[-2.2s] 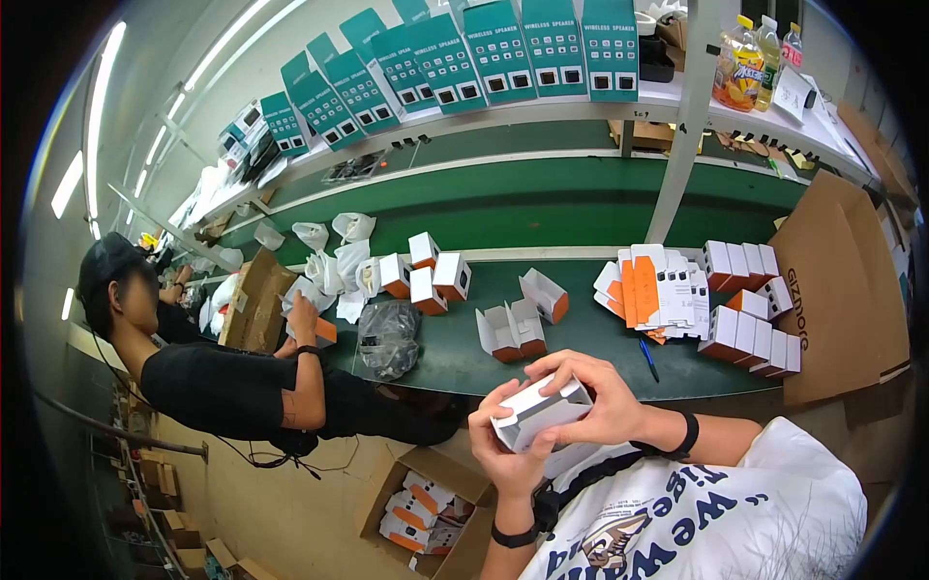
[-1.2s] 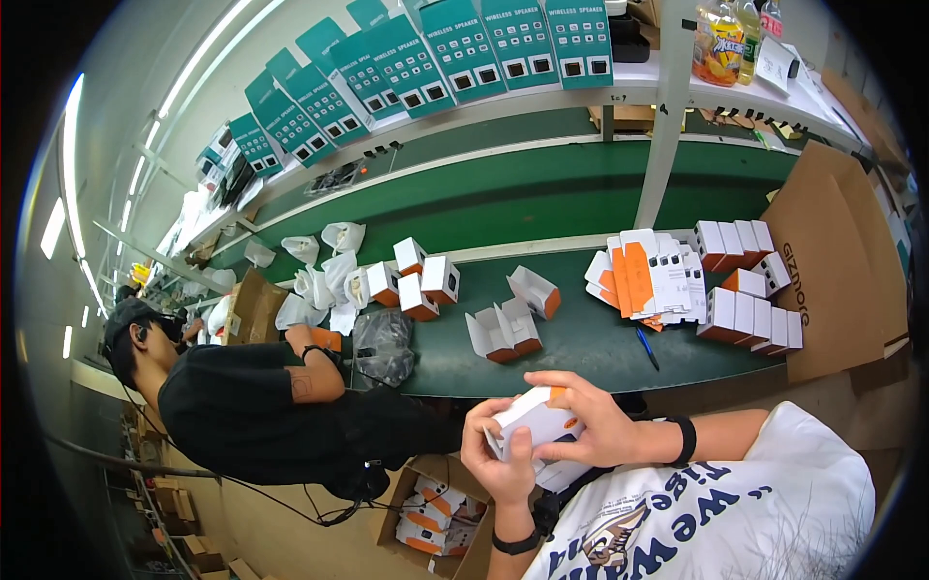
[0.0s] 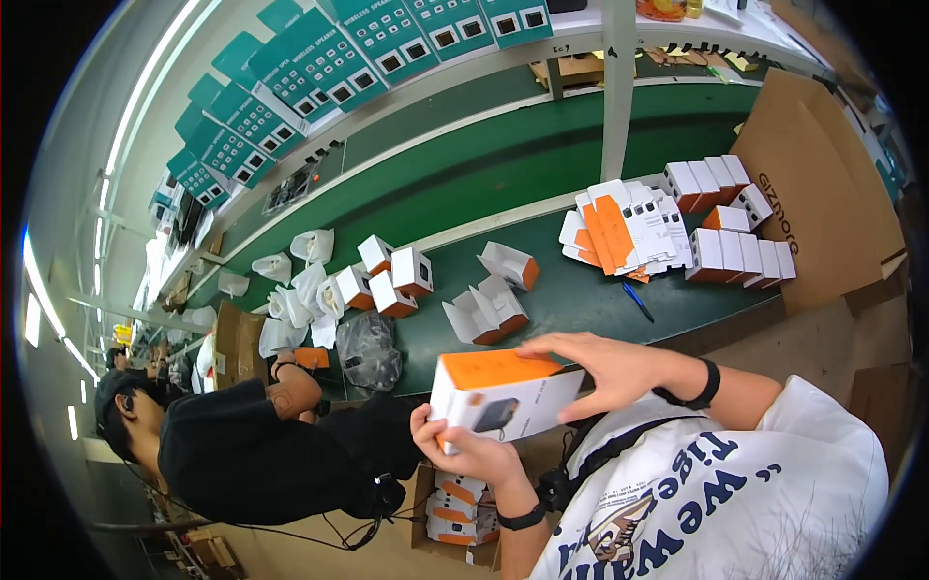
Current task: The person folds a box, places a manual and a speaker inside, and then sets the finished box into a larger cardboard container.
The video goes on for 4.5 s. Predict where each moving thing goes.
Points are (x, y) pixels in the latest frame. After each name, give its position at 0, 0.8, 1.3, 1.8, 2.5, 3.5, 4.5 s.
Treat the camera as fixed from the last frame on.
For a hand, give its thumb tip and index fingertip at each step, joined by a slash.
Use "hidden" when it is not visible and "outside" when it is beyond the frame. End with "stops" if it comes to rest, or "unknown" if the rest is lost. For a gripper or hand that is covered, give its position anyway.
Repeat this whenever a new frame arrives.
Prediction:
white and orange speaker box: (501, 394) (521, 236) (510, 260) stops
stack of flat white and orange box blanks: (627, 229) (627, 229) (637, 216) (618, 244) (613, 249) (599, 233) (662, 241)
white and orange speaker box: (502, 304) (507, 306) (472, 309) stops
white and orange speaker box: (472, 318) (475, 319) (444, 330) stops
white and orange speaker box: (509, 264) (513, 263) (478, 270) stops
left hand: (438, 432)/(441, 419) (529, 328)/(514, 344) (552, 325)/(551, 337) (594, 255)/(599, 265) (589, 254)/(590, 260) (599, 262)/(573, 219) (619, 296)/(621, 285)
right hand: (568, 423)/(524, 344) (522, 244)/(506, 217) (582, 222)/(598, 204) (616, 250)/(638, 210) (623, 226)/(637, 218) (618, 255)/(621, 210) (693, 218)/(685, 211)

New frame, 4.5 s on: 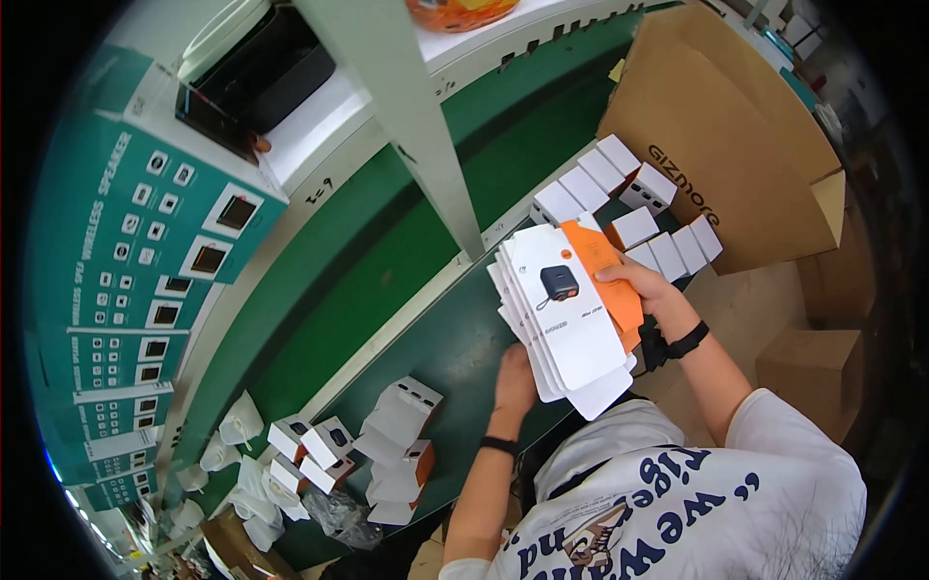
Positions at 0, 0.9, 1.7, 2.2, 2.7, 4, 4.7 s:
white and orange speaker box: (575, 307) (528, 308) (499, 480) (506, 556) (546, 571) outside outside
stack of flat white and orange box blanks: (566, 315) (523, 312) (534, 320) stops
left hand: (539, 365)/(534, 347) (492, 378)/(491, 367) (501, 481)/(458, 461) (528, 548)/(459, 556) (561, 543)/(539, 576) outside outside
right hand: (596, 278)/(579, 254) (542, 280)/(559, 266) (504, 480)/(502, 438) (519, 553)/(487, 520) (572, 569)/(515, 543) outside outside/(525, 577)

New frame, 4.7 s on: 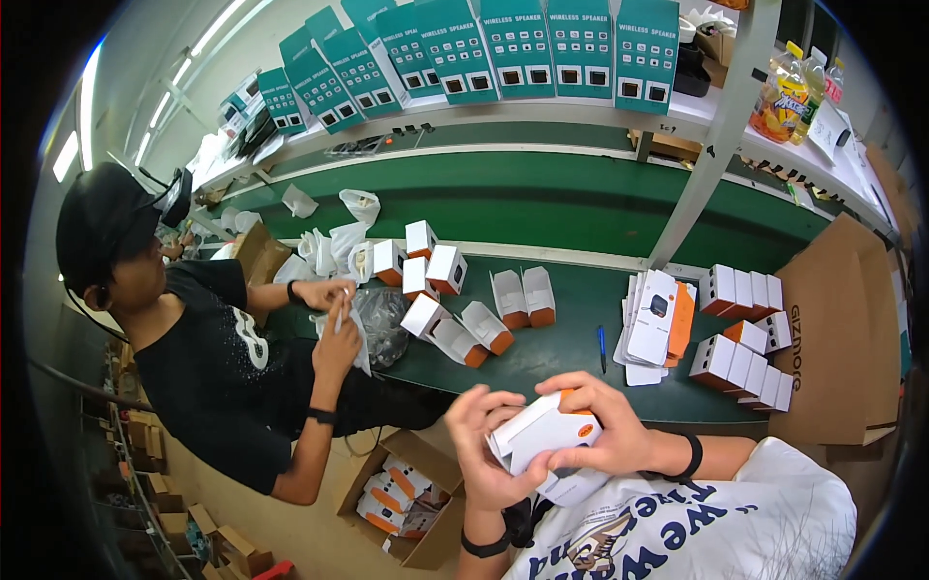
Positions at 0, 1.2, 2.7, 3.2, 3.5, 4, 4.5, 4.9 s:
white and orange speaker box: (549, 439) (517, 404) (564, 305) stops
white and orange speaker box: (660, 319) (660, 319) (655, 313) (587, 376) (551, 385) (530, 434) (493, 431) (508, 447)
left hand: (554, 450)/(516, 406) (442, 401)/(457, 383) (549, 374)/(544, 363) (576, 373)/(559, 351) (556, 398)/(507, 361) (538, 415)/(498, 411) (497, 427)/(453, 431) (516, 448)/(470, 449)
right hand: (551, 466)/(564, 415) (564, 435)/(542, 377) (667, 317)/(685, 306) (601, 358)/(612, 331) (562, 397)/(582, 362) (540, 418)/(537, 394) (505, 450)/(493, 399) (540, 431)/(519, 405)

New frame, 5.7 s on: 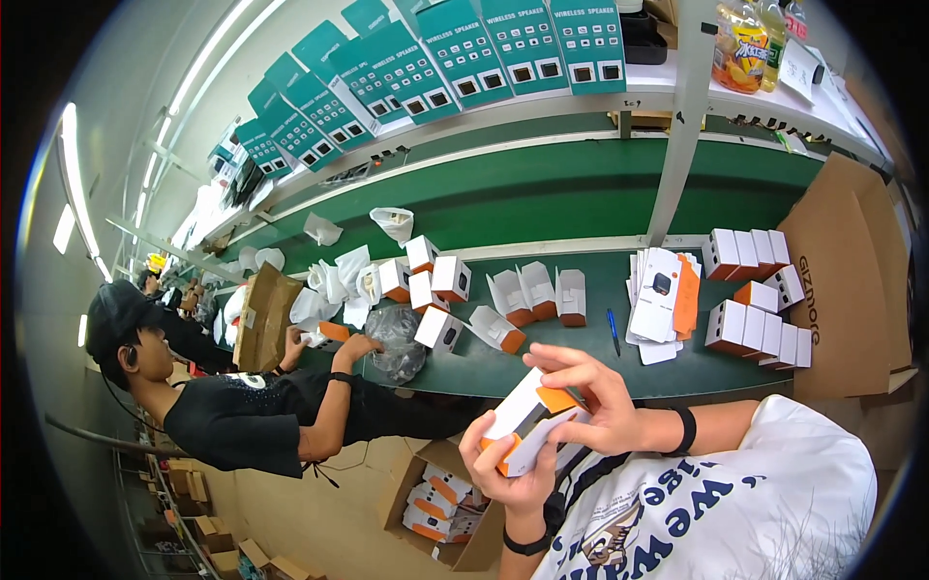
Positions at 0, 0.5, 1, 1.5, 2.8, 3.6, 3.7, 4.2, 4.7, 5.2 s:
white and orange speaker box: (531, 422) (534, 428) (538, 428) (545, 419) (537, 405) (531, 413) (522, 417) (532, 394) (607, 301) (594, 299)
left hand: (558, 438)/(506, 439) (564, 442)/(514, 447) (562, 436)/(529, 442) (570, 435)/(536, 441) (569, 417)/(536, 425) (565, 428)/(519, 435) (555, 430)/(507, 436) (491, 406)/(480, 405) (510, 431)/(501, 427) (549, 393)/(545, 387)
right hand: (559, 442)/(548, 380) (557, 446)/(542, 404) (566, 440)/(548, 406) (577, 432)/(559, 373) (556, 413)/(550, 387) (561, 408)/(526, 358) (558, 421)/(525, 371) (563, 425)/(541, 351) (588, 286)/(600, 283) (658, 295)/(685, 272)

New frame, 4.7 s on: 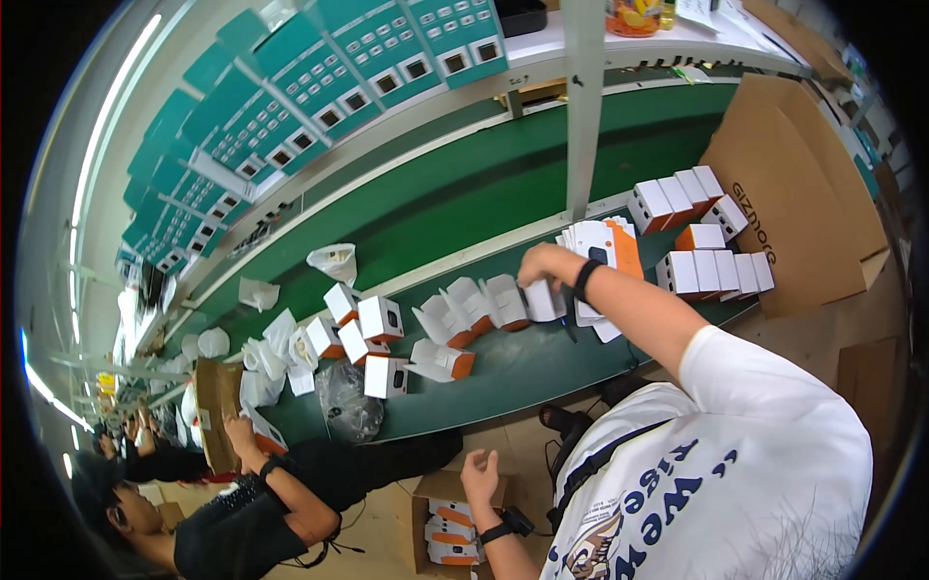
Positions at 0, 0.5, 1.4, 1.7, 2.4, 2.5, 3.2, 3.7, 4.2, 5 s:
white and orange speaker box: (607, 252) (614, 262) (649, 277) (640, 335) (557, 427) (552, 430) (530, 455) (512, 459) (522, 453) (522, 448)
left hand: (493, 452)/(482, 450) (516, 408)/(510, 403) (580, 340)/(554, 317) (555, 376)/(542, 364) (526, 426)/(507, 413) (526, 427)/(500, 415) (557, 429)/(487, 441) (553, 434)/(487, 447) (564, 435)/(504, 456) (546, 442)/(508, 435)
right hand: (518, 287)/(530, 279) (593, 270)/(614, 237) (619, 294)/(625, 288) (593, 326)/(587, 282) (543, 398)/(535, 348) (542, 407)/(535, 359) (542, 444)/(531, 397) (545, 443)/(534, 405) (547, 454)/(532, 412) (543, 446)/(553, 425)

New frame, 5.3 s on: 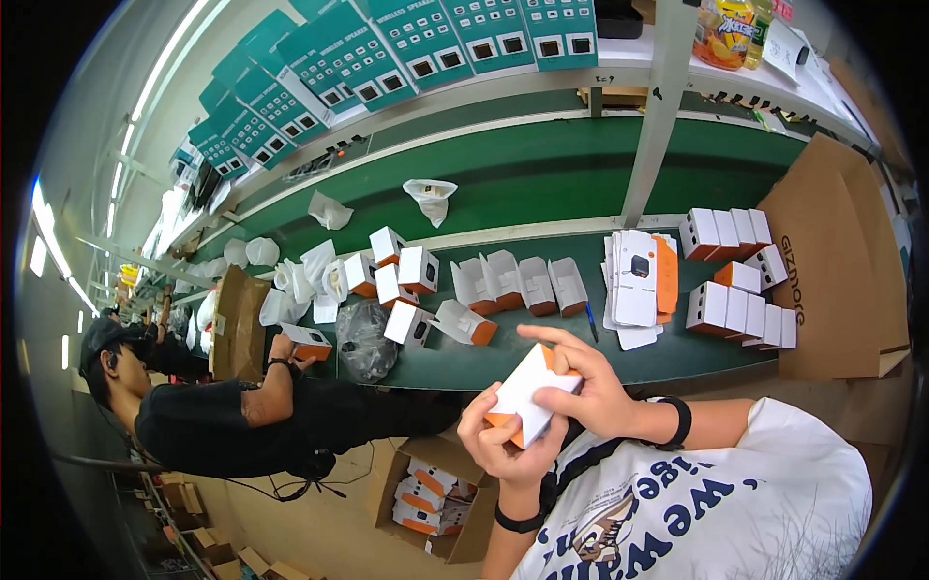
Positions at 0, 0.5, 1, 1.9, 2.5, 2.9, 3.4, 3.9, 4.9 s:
white and orange speaker box: (531, 394) (536, 397) (483, 396) (510, 337) stops
white and orange speaker box: (642, 278) (642, 278) (642, 278) (645, 277) (627, 291) (579, 355) (571, 375) (558, 394) (518, 412)
left hand: (556, 403)/(517, 422) (558, 409)/(530, 432) (418, 407)/(428, 393) (487, 384)/(491, 383) (575, 360)/(571, 352) (586, 350)/(579, 338) (596, 389)/(551, 338) (581, 408)/(541, 377) (508, 428)/(482, 416)
right hand: (537, 401)/(564, 393) (536, 398)/(520, 353) (540, 412)/(517, 368) (622, 271)/(639, 252) (660, 257)/(670, 228) (614, 331)/(624, 289) (594, 397)/(612, 366) (580, 422)/(597, 379) (508, 424)/(531, 402)

